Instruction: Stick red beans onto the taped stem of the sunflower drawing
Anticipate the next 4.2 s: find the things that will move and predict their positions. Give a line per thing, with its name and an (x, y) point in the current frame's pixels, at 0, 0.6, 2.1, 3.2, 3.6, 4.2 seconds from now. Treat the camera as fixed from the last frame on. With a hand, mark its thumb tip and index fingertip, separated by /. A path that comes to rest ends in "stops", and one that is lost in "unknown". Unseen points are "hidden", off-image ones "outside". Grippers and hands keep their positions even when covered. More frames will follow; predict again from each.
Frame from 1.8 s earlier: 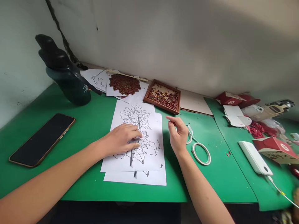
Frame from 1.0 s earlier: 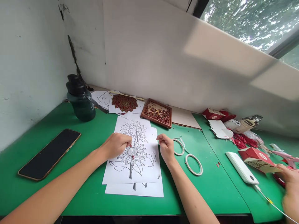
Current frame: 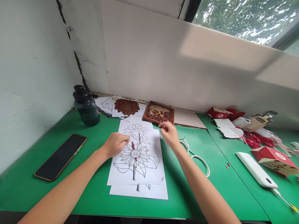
left hand: (122, 143)/(120, 144) (123, 141)/(120, 144) (131, 156)/(134, 160) (129, 156)/(134, 160) (129, 154)/(131, 159) (129, 156)/(132, 160)
right hand: (162, 129)/(159, 127) (155, 117)/(153, 117) (141, 151)/(138, 150) (141, 152)/(138, 151) (141, 154)/(137, 153) (140, 153)/(136, 153)

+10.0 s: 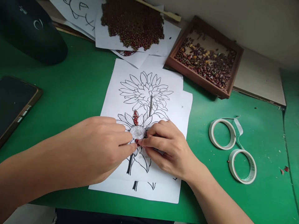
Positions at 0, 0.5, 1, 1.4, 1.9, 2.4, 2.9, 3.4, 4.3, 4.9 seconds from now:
sunflower drawing with red beans: (142, 116) (142, 116) (142, 116) (142, 116) (142, 116) (142, 116) (142, 116) (141, 116) (141, 116) (135, 140)
small red bean: (137, 142) (138, 141) (138, 142) (138, 142) hidden hidden hidden hidden (139, 142) (131, 168)
left hand: (122, 148)/(128, 154) (126, 148)/(125, 155) (136, 141)/(149, 139) (124, 164)/(141, 146) (127, 166)/(142, 143) (126, 163)/(142, 143) (127, 165)/(143, 148) (127, 164)/(144, 144) (133, 150)/(144, 122) (131, 152)/(145, 130)
right hand: (146, 142)/(140, 145) (147, 143)/(140, 141) (161, 133)/(158, 136) (216, 113)/(207, 108) (240, 127)/(229, 115) (239, 127)/(226, 115) (237, 129)/(225, 117) (235, 128)/(223, 116) (214, 128)/(208, 114) (226, 124)/(222, 106)

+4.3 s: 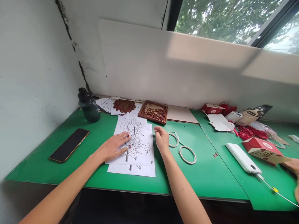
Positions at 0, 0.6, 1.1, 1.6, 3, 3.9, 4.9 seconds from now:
sunflower drawing with red beans: (130, 139) (129, 152) (126, 151) (131, 152) (134, 161) (134, 166) (135, 166)
small red bean: (130, 147) (127, 160) (123, 162) (130, 163) (134, 175) (133, 178) (134, 179)
left hand: (127, 148)/(131, 137) (126, 148)/(131, 138) (116, 133)/(108, 123) (115, 135)/(112, 137) (112, 131)/(112, 130) (110, 132)/(116, 132) (111, 140)/(119, 138)
right hand: (156, 133)/(153, 129) (157, 130)/(157, 126) (144, 134)/(144, 137) (152, 129)/(149, 128) (149, 132)/(149, 128) (146, 134)/(147, 130) (146, 134)/(147, 130)

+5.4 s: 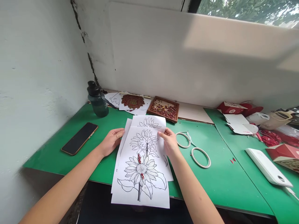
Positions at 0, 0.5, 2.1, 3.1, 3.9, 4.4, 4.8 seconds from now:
white line-drawing sheets: (135, 156) (134, 156) (140, 149) (136, 151) stops
small red bean: (142, 175) (142, 176) (147, 172) stops
left hand: (126, 131)/(130, 133) (126, 132)/(125, 133) (128, 119)/(134, 121) (129, 126)/(136, 126) (129, 128)/(137, 128) (129, 130)/(137, 129) (130, 126)/(136, 130)

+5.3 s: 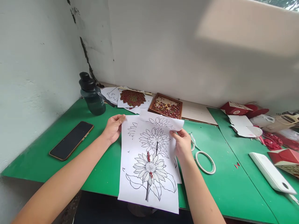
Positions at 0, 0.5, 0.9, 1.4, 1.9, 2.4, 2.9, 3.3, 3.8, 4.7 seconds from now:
sunflower drawing with red beans: (151, 161) (156, 167) (156, 172) (150, 156) (141, 152) (137, 154) (139, 155) stops
sunflower outline sheet: (158, 145) (160, 155) (159, 158) (155, 144) (143, 138) (140, 142) stops
white line-drawing sheets: (138, 152) (139, 154) (142, 163) (145, 150) hidden hidden hidden hidden hidden hidden
small red bean: (151, 175) (157, 181) (159, 186) (147, 168) (140, 164) (135, 166) (137, 168) stops
left hand: (127, 115)/(124, 121) (129, 123)/(122, 128) (131, 135)/(126, 138) (138, 124)/(141, 123) (134, 124)/(131, 117) (132, 126)/(125, 112) (131, 128)/(133, 122) (131, 128)/(133, 122) (131, 126)/(134, 120) (131, 126)/(134, 120)
right hand: (171, 131)/(173, 127) (170, 135)/(176, 135) (165, 136)/(169, 135) (169, 130)/(173, 128) (163, 132)/(167, 124) (178, 113)/(175, 112) (175, 110)/(173, 109) (174, 111)/(172, 110) (173, 109)/(171, 110) (179, 103)/(178, 104)

